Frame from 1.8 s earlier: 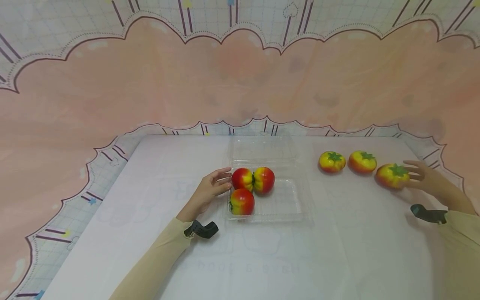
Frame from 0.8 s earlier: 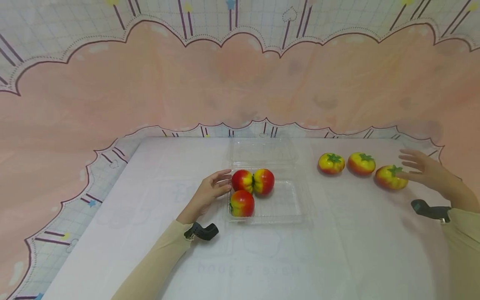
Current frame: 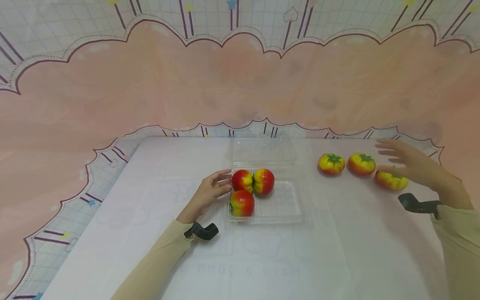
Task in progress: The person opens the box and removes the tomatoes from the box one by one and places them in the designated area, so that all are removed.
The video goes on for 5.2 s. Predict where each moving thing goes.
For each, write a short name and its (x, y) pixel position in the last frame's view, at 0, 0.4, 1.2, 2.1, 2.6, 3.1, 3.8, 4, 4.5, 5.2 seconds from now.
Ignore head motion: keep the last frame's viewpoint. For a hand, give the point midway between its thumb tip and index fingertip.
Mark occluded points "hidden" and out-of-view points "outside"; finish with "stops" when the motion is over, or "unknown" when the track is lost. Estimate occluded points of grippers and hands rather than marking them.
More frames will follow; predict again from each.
right hand: (372, 155) (360, 153) (324, 156) (280, 172) (268, 172) (261, 174) (257, 178) (259, 178) (264, 180) (264, 183)

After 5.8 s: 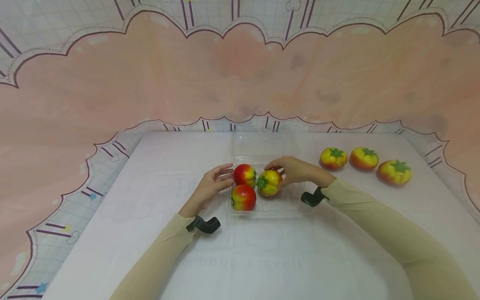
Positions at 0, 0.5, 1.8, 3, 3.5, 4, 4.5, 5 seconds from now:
red and yellow tomato: (269, 183) (270, 185) (301, 166) (361, 155) (365, 162) (348, 169) (334, 174) (329, 177)
right hand: (266, 180) (265, 183) (301, 164) (361, 155) (365, 161) unknown

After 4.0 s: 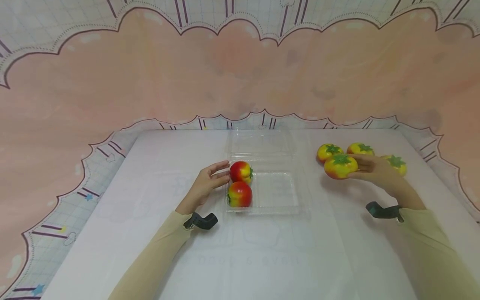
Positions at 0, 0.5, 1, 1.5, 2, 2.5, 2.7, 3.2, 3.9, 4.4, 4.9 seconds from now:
red and yellow tomato: (344, 164) (329, 169) (325, 173) stops

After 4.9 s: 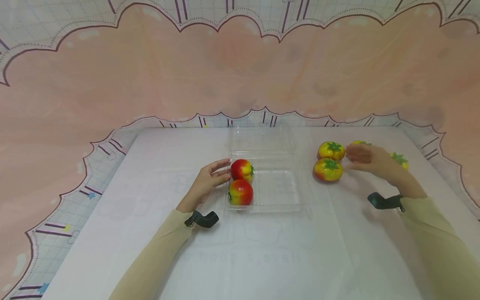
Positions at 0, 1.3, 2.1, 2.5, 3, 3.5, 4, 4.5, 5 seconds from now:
right hand: (339, 157) (294, 151) (258, 165) (245, 176) (237, 182) (234, 183) (236, 186) (239, 188) (240, 188)

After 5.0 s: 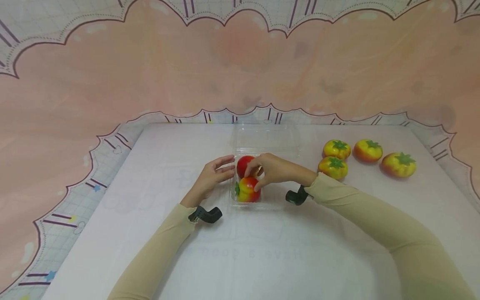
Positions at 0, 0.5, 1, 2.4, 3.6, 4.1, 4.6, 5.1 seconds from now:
red and yellow tomato: (247, 190) (252, 189) (254, 189) (258, 188) (258, 188) (260, 187) (264, 183) (274, 178)
right hand: (244, 185) (251, 182) (252, 183) (255, 185) (254, 185) (256, 184) (260, 179) (271, 175)

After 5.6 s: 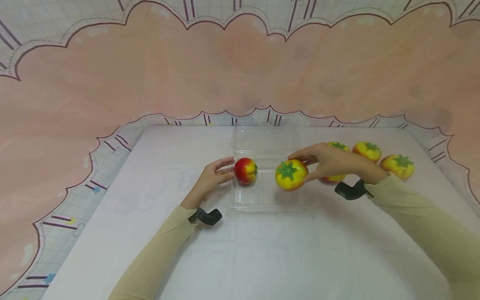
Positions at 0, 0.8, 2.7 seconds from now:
red and yellow tomato: (291, 174) (318, 171) hidden
right hand: (289, 171) (317, 169) unknown

